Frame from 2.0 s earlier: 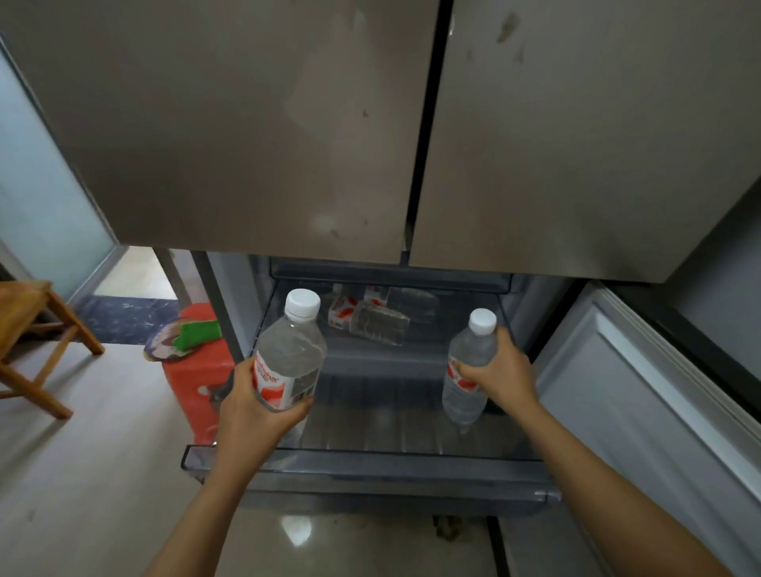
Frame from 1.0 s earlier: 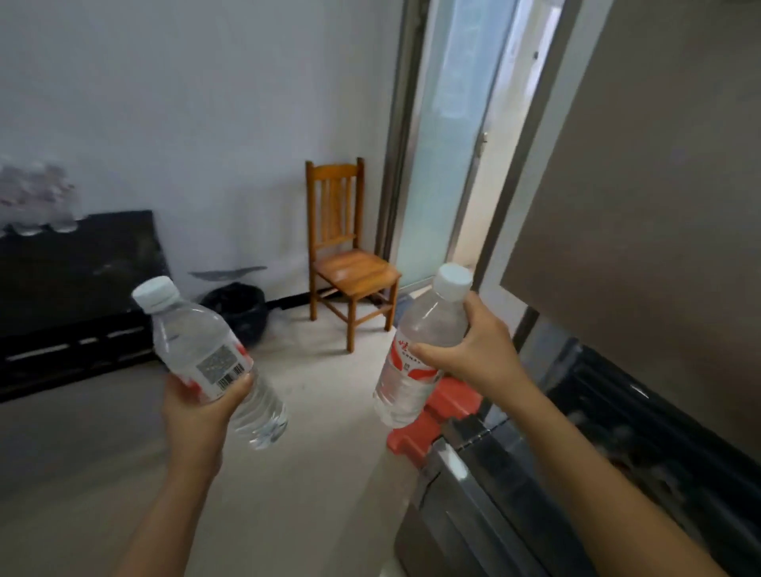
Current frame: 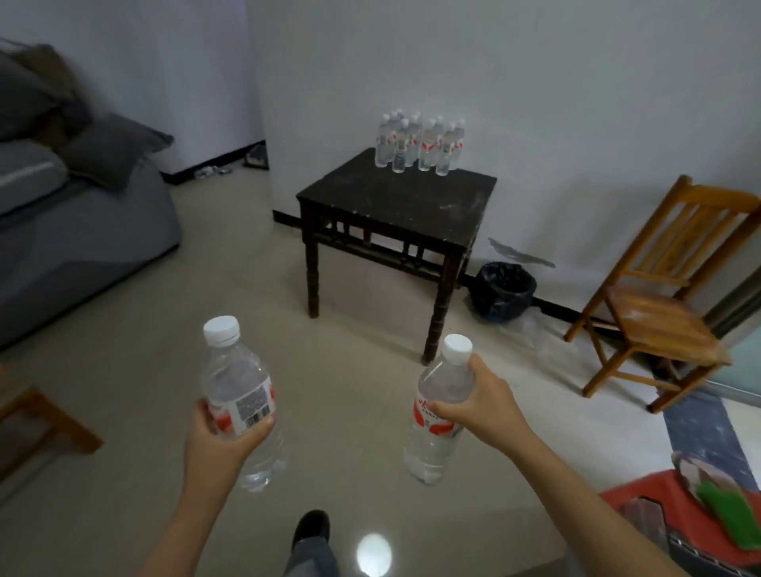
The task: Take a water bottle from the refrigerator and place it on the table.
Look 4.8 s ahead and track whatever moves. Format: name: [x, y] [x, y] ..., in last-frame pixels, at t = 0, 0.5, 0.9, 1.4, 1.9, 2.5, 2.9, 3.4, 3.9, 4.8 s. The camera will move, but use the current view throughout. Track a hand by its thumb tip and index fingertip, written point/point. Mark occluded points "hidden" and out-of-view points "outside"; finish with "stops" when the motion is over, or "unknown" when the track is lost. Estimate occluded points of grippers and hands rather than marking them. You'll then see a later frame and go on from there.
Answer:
clear water bottle with red label: [243, 404] [77, 424] outside outside [56, 208] [98, 169] [123, 138] [201, 131] [242, 127] [299, 117]
clear water bottle with red label: [439, 408] [310, 370] [203, 295] [204, 272] [191, 196] [180, 163] [195, 141] [249, 135] [278, 126] [310, 123]
left hand: [282, 423]/[241, 391] [126, 438]/[70, 411] outside [23, 309]/outside [83, 219]/[55, 203] [115, 175]/[94, 166] [127, 138]/[126, 142] [207, 138]/[199, 129] [246, 132]/[240, 126] [297, 125]/[301, 118]
right hand: [427, 401]/[444, 356] [293, 362]/[312, 320] [187, 287]/[209, 252] [187, 263]/[215, 235] [178, 187]/[197, 169] [168, 155]/[187, 140] [188, 136]/[207, 126] [242, 131]/[260, 124] [274, 120]/[289, 119] [309, 121]/[323, 120]

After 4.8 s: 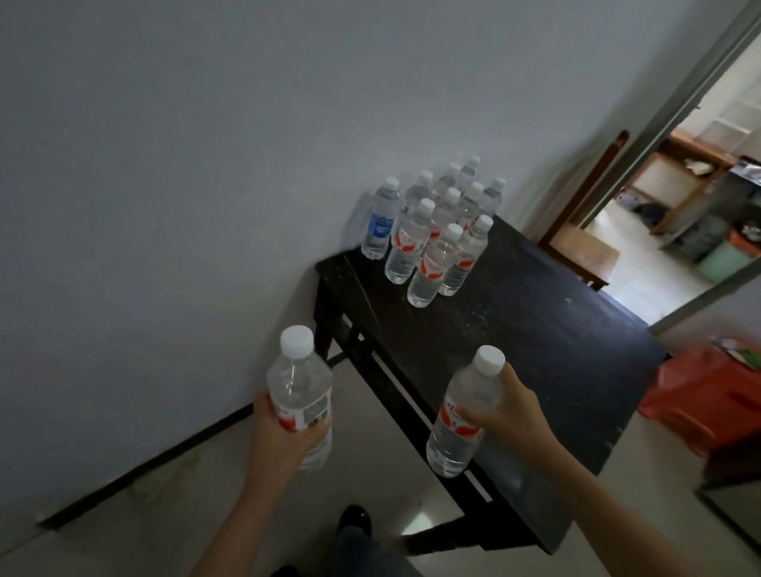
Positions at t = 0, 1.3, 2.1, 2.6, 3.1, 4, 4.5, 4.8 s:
clear water bottle with red label: [302, 399] [519, 252] [491, 241] [482, 246] [491, 237] stops
clear water bottle with red label: [465, 412] [571, 299] [518, 224] [512, 228] stops
left hand: [328, 424]/[290, 388] [524, 280]/[506, 259] [494, 259]/[475, 241] [493, 266]/[457, 258] [521, 271]/[491, 262] [541, 286]/[541, 259] [560, 324]/[582, 302] [579, 400]/[616, 379]
right hand: [452, 408]/[472, 368] [565, 296]/[589, 283] [507, 224]/[525, 213] [502, 229]/[524, 217] [548, 256]/[562, 245] [599, 324]/[615, 318] [629, 434]/[664, 443] outside

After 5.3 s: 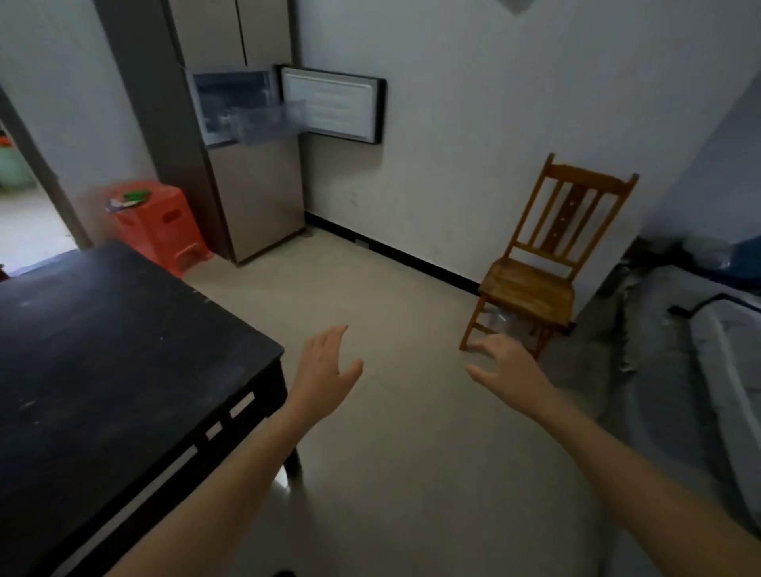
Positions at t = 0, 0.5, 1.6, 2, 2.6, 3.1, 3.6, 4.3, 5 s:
left hand: [360, 353]/[344, 316] [425, 303]/[410, 277] [521, 223]/[507, 207] [487, 219]/[472, 204] [420, 181]/[406, 169] [379, 151]/[367, 142] [338, 144]/[326, 136] [284, 123]/[276, 117] [268, 105]/[260, 99]
right hand: [465, 364]/[465, 342] [531, 335]/[530, 318] [588, 235]/[581, 221] [548, 223]/[539, 210] [472, 182]/[465, 171] [423, 155]/[417, 147] [378, 137]/[372, 130] [334, 118]/[330, 113] [295, 94]/[291, 89]

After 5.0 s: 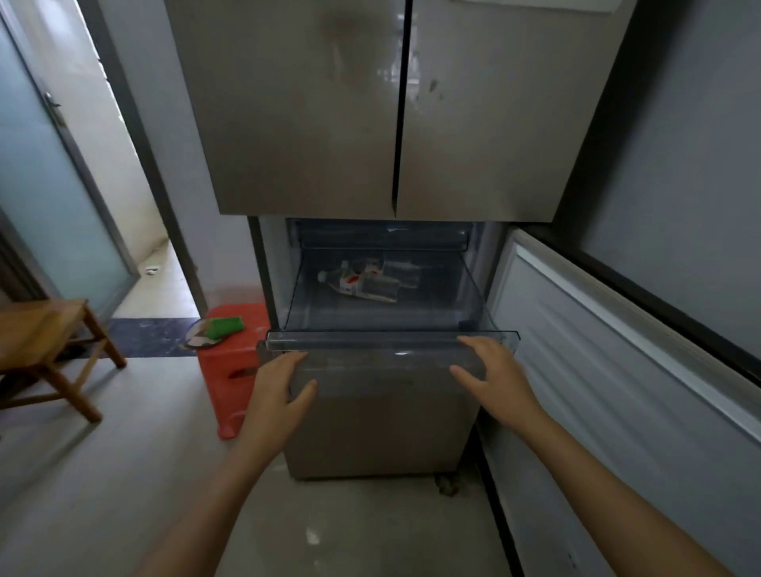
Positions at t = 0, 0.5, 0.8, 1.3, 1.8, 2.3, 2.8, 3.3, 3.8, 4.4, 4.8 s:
clear water bottle with red label: [360, 285] [360, 285] [360, 285] [360, 285] [360, 285] [349, 294] [323, 301] [302, 304] [305, 300] [291, 250] [204, 248]
clear water bottle with red label: [388, 271] [388, 271] [388, 271] [388, 271] [388, 271] [388, 271] [388, 271] [384, 279] [363, 291] [377, 230] [309, 210]
left hand: [311, 382]/[306, 351] [316, 314]/[311, 296] [316, 313]/[312, 299] [313, 303]/[311, 301] [311, 301]/[310, 286] [336, 276]/[321, 293] [332, 275]/[301, 282] [308, 289]/[275, 282] [315, 284]/[283, 281] [302, 244]/[268, 228] [220, 225]/[174, 220]
right hand: [449, 364]/[455, 332] [399, 301]/[403, 279] [381, 302]/[386, 282] [378, 296]/[383, 278] [370, 294]/[377, 276] [356, 313]/[365, 300] [369, 294]/[375, 272] [374, 287]/[374, 268] [371, 307]/[369, 281] [370, 259]/[381, 219] [304, 245]/[310, 201]

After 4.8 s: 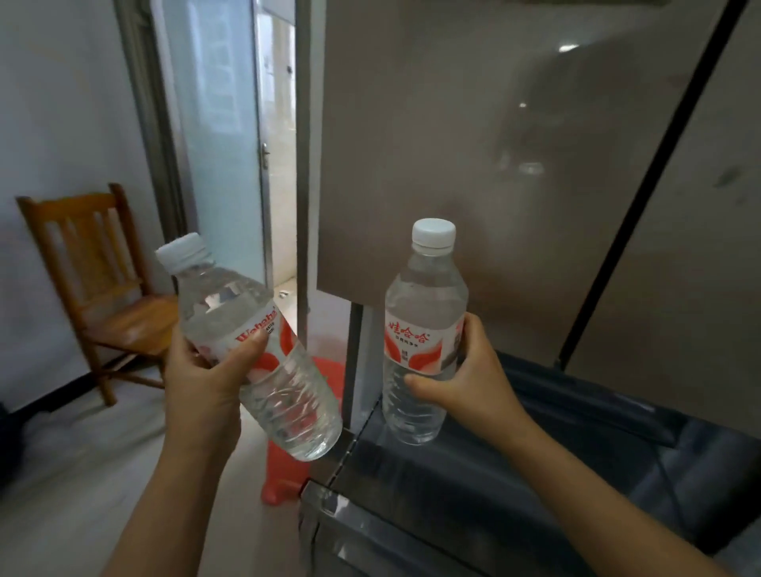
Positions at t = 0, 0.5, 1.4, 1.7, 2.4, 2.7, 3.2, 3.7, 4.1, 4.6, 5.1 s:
clear water bottle with red label: [252, 350] outside hidden hidden hidden hidden hidden hidden hidden hidden hidden
clear water bottle with red label: [423, 333] [219, 366] hidden hidden hidden hidden hidden hidden hidden hidden hidden
left hand: [273, 331]/[235, 298] [26, 458]/outside unknown
right hand: [399, 380]/[431, 316] [209, 408]/[228, 340] outside unknown

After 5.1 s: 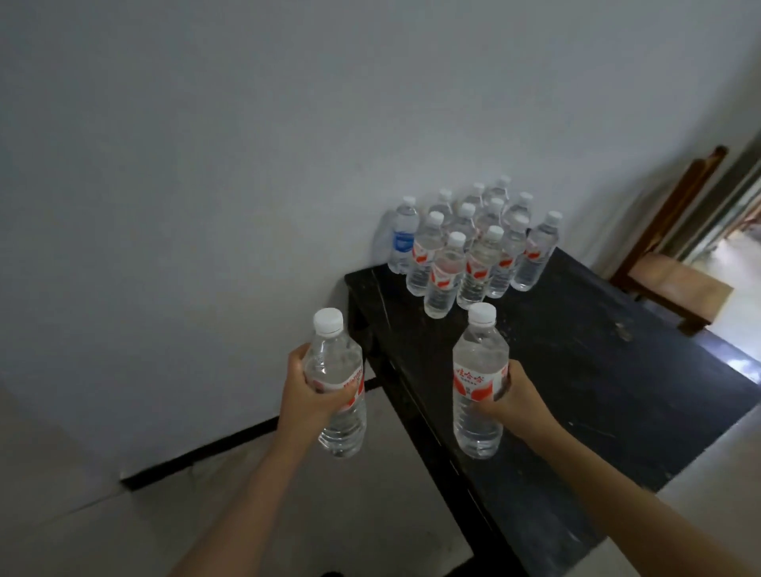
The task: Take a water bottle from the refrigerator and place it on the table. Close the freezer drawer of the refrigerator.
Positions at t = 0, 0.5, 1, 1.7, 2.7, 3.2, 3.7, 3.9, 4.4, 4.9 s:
clear water bottle with red label: [337, 384] [437, 320] [477, 298] [469, 309] [473, 308] [473, 308] [473, 308] [473, 308] [473, 308] hidden
clear water bottle with red label: [479, 382] [549, 377] [560, 326] [510, 293] [509, 293] [509, 293] [509, 293] [509, 293] [509, 293] hidden
left hand: [364, 388]/[323, 344] [456, 328]/[441, 288] [498, 305]/[486, 270] [487, 317]/[476, 282] [472, 321]/[464, 301] [470, 319]/[477, 310] [481, 361]/[494, 352] [478, 403]/[495, 394] outside outside
right hand: [463, 411]/[483, 367] [530, 396]/[559, 369] [543, 342]/[569, 322] [496, 303]/[518, 288] [540, 342]/[572, 322] [565, 425]/[614, 421] outside outside unknown

